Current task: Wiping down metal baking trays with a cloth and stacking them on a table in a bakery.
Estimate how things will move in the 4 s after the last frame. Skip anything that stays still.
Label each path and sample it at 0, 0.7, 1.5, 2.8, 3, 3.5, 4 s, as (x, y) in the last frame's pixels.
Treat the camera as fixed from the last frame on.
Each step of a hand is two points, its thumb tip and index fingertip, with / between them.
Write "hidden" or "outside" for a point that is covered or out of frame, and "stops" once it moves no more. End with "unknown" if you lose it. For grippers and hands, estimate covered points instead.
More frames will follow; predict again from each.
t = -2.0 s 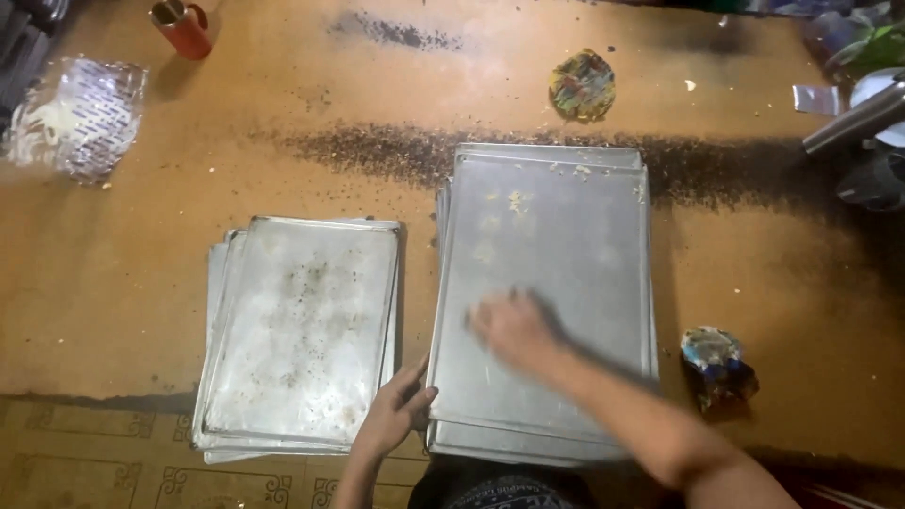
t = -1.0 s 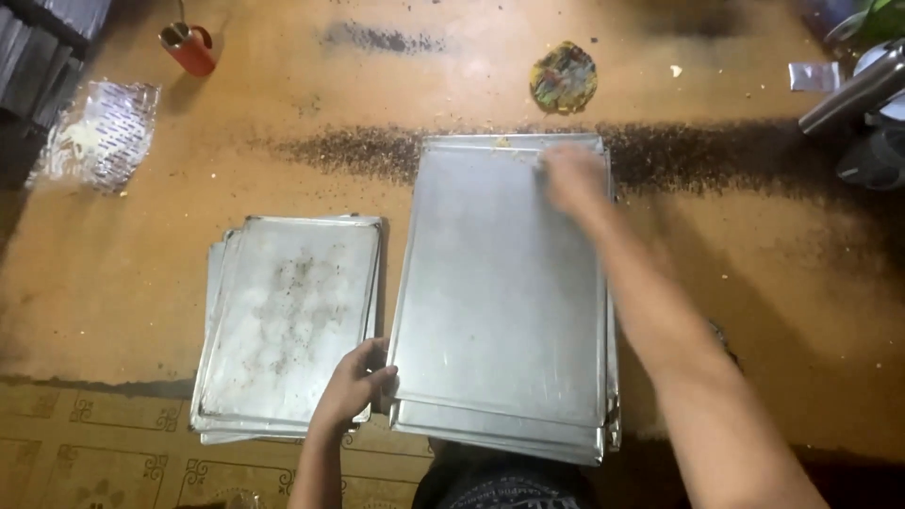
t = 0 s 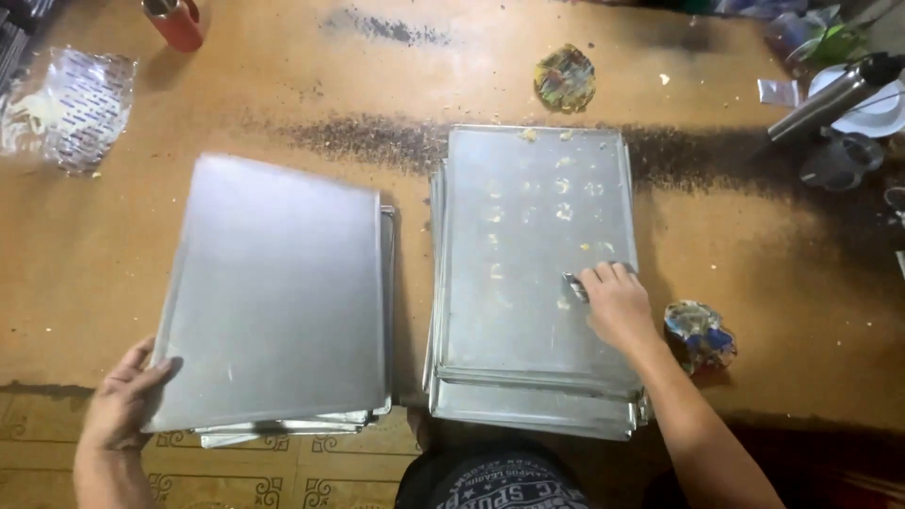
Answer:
small dark scraper: (578, 286) (490, 179) (536, 356) (633, 141) (601, 235) (577, 269) (488, 160)
silver baking tray: (276, 294) (305, 323) (305, 323) (305, 323) (305, 323) hidden hidden
silver baking tray: (537, 252) (537, 252) (537, 252) (567, 163) (382, 171) (301, 312) (301, 312)
left hand: (175, 368)/(171, 339) (452, 339)/(432, 302) (454, 340)/(433, 306) (560, 201)/(588, 134) (333, 222)/(327, 167) (230, 340)/(202, 333) (464, 340)/(434, 297)
right hand: (607, 300)/(583, 283) (505, 193)/(498, 188) (541, 358)/(525, 352) (613, 152)/(618, 140) (614, 249)/(605, 243) (598, 289)/(586, 276) (501, 170)/(492, 162)

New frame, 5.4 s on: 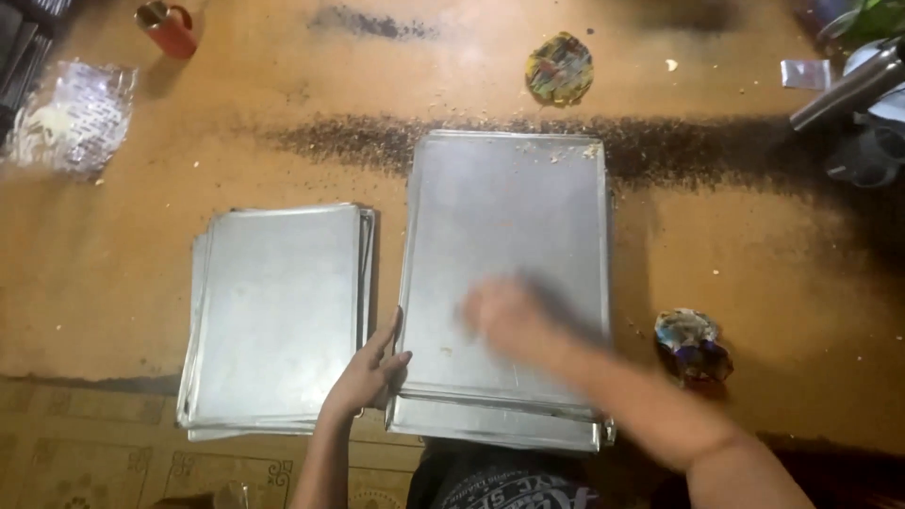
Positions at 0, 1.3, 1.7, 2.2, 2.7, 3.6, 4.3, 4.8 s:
small dark scraper: (470, 311) (536, 295) (445, 350) (453, 351) (491, 200) (557, 207) (441, 175) (531, 199)
silver baking tray: (506, 266) (251, 286) (283, 311) (283, 311) (283, 311) (283, 311) hidden hidden
baking tray with dark stain patch: hidden (504, 267) (504, 267) (504, 267) (504, 267) (513, 220) (278, 310) (278, 310)
left hand: (415, 352)/(400, 306) (134, 350)/(143, 308) (250, 323)/(233, 289) (405, 354)/(391, 305) (413, 373)/(397, 323) (439, 279)/(451, 250) (183, 349)/(165, 334) (320, 327)/(310, 301)
right hand: (472, 316)/(471, 325) (555, 310)/(533, 292) (443, 360)/(424, 343) (459, 358)/(435, 346) (506, 201)/(491, 202) (568, 233)/(544, 198) (454, 184)/(439, 175) (545, 201)/(527, 192)

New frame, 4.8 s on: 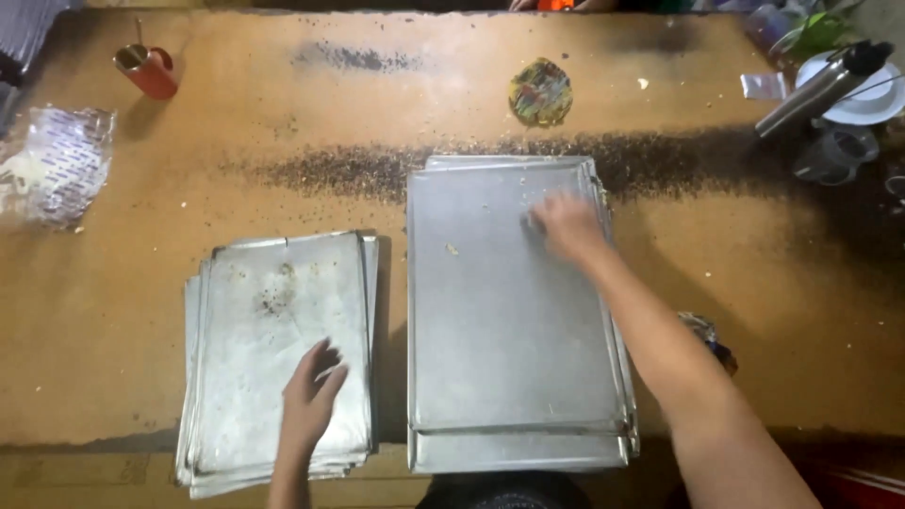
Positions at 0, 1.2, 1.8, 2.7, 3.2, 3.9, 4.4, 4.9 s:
small dark scraper: (536, 221) (611, 196) (633, 321) stops
multicolored cloth pad with blue stripe: (710, 342) (710, 342) (703, 342) (427, 227) (497, 396) (417, 221) (561, 283) (435, 343)
silver baking tray: (509, 297) (559, 186) (490, 274) (499, 293) (499, 293) (499, 293) (263, 356) (290, 353)
left hand: (343, 367)/(328, 341) (591, 230)/(606, 177) (398, 317)/(380, 282) (417, 402)/(396, 372) (430, 316)/(396, 311) (405, 317)/(390, 316) (157, 379)/(146, 373) (426, 406)/(406, 375)
right hand: (552, 222)/(533, 214) (612, 201)/(600, 178) (667, 339)/(699, 326) (409, 232)/(397, 224) (474, 407)/(475, 403) (400, 217)/(397, 210) (560, 298)/(553, 279) (432, 338)/(416, 343)

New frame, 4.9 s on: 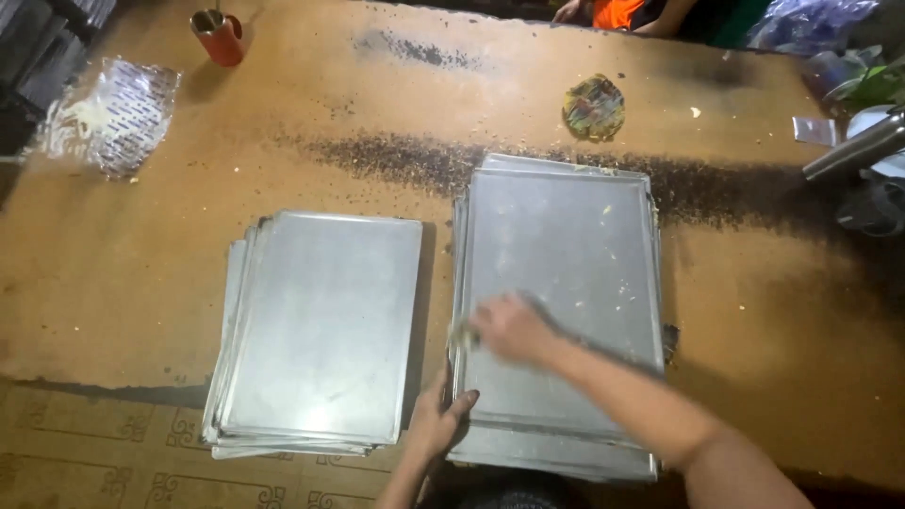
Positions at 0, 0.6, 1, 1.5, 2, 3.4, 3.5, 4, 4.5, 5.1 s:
small dark scraper: (670, 342) (670, 342) (670, 342) (670, 342) (661, 339) (567, 287) (573, 225) (547, 212) (535, 176) (740, 277)
multicolored cloth pad with blue stripe: (484, 332) (562, 379) (645, 283) (484, 246) (722, 370) stops
silver baking tray: (560, 300) (560, 300) (560, 300) (547, 285) (559, 300) (559, 300) (559, 300) (559, 300) (559, 300) (609, 276)
left hand: (474, 391)/(451, 360) (509, 360)/(447, 312) (537, 331)/(492, 297) (530, 327)/(491, 296) (548, 336)/(509, 296) (480, 391)/(461, 347) (479, 394)/(461, 351) (467, 401)/(456, 356) (469, 401)/(458, 358) (594, 318)/(569, 278)
right hand: (482, 327)/(466, 329) (567, 381)/(540, 383) (658, 288)/(658, 268) (474, 236)/(467, 229) (662, 358)/(665, 323) (580, 290)/(563, 279) (591, 233)/(580, 225) (557, 229)/(543, 215) (550, 189)/(538, 184) (734, 297)/(721, 257)

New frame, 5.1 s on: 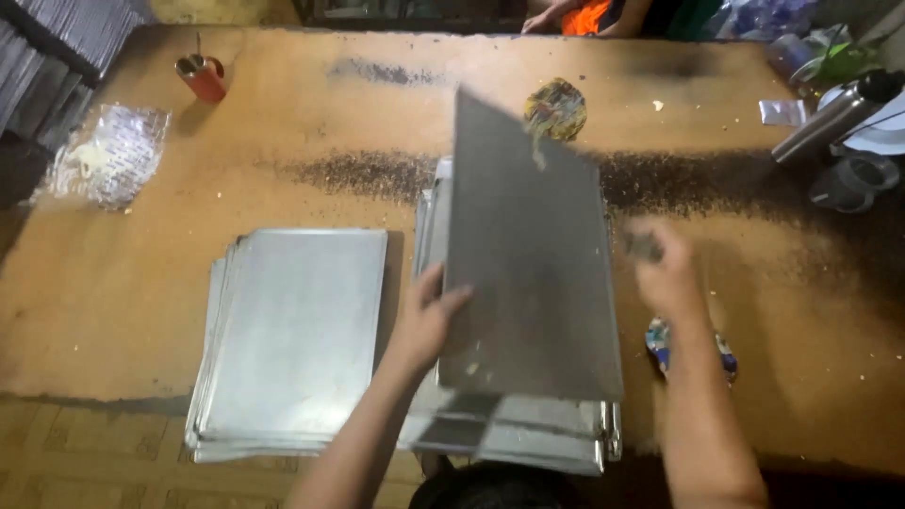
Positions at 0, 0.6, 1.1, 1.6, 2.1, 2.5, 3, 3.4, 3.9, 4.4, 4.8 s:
small dark scraper: (642, 246) (514, 305) (457, 213) (549, 199) (533, 189) (533, 253) (610, 292) (528, 277) (474, 361) (428, 293) (532, 249)
silver baking tray: (529, 257) (261, 307) (292, 321) (292, 321) (292, 321) (292, 321) (292, 321) (292, 321) hidden hidden hidden
browned speckled baking tray: (516, 413) (516, 413) (516, 413) (516, 413) (516, 413) (516, 413) (522, 293) (349, 248) (282, 323) stops
left hand: (475, 289)/(465, 257) (168, 351)/(174, 321) (380, 328)/(373, 285) (412, 368)/(402, 332) (404, 356)/(401, 333) (402, 344)/(404, 334) (454, 325)/(427, 302) (256, 301)/(261, 279) (203, 354)/(187, 337) (400, 359)/(398, 333) (407, 356)/(399, 332)
right hand: (643, 267)/(626, 230) (546, 328)/(511, 307) (473, 224)/(466, 218) (556, 208)/(544, 199) (547, 198)/(530, 200) (548, 270)/(537, 259) (621, 319)/(590, 295) (546, 293)/(535, 287) (493, 371)/(472, 362) (434, 301)/(432, 296) (542, 255)/(531, 249)

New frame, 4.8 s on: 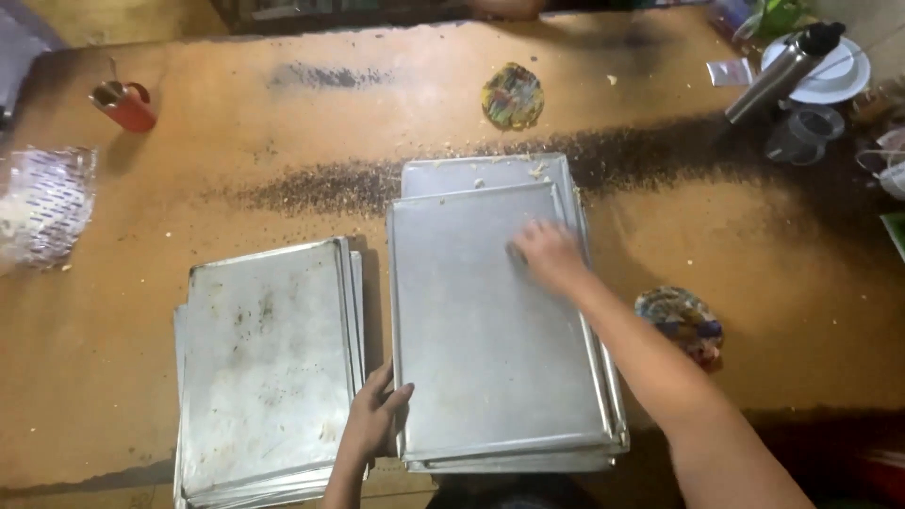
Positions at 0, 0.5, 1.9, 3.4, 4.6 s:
small dark scraper: (519, 252) (453, 261) (457, 397) (404, 249) (615, 311)
silver baking tray: (481, 174) (481, 174) (481, 174) (481, 174) (463, 300)
left hand: (408, 385)/(394, 358) (409, 382)/(386, 371) (265, 381)/(251, 356) (385, 372)/(369, 358) (375, 353)/(366, 329)
right hand: (528, 254)/(516, 248) (456, 262)/(446, 267) (471, 405)/(445, 394) (415, 255)/(401, 250) (621, 321)/(654, 290)

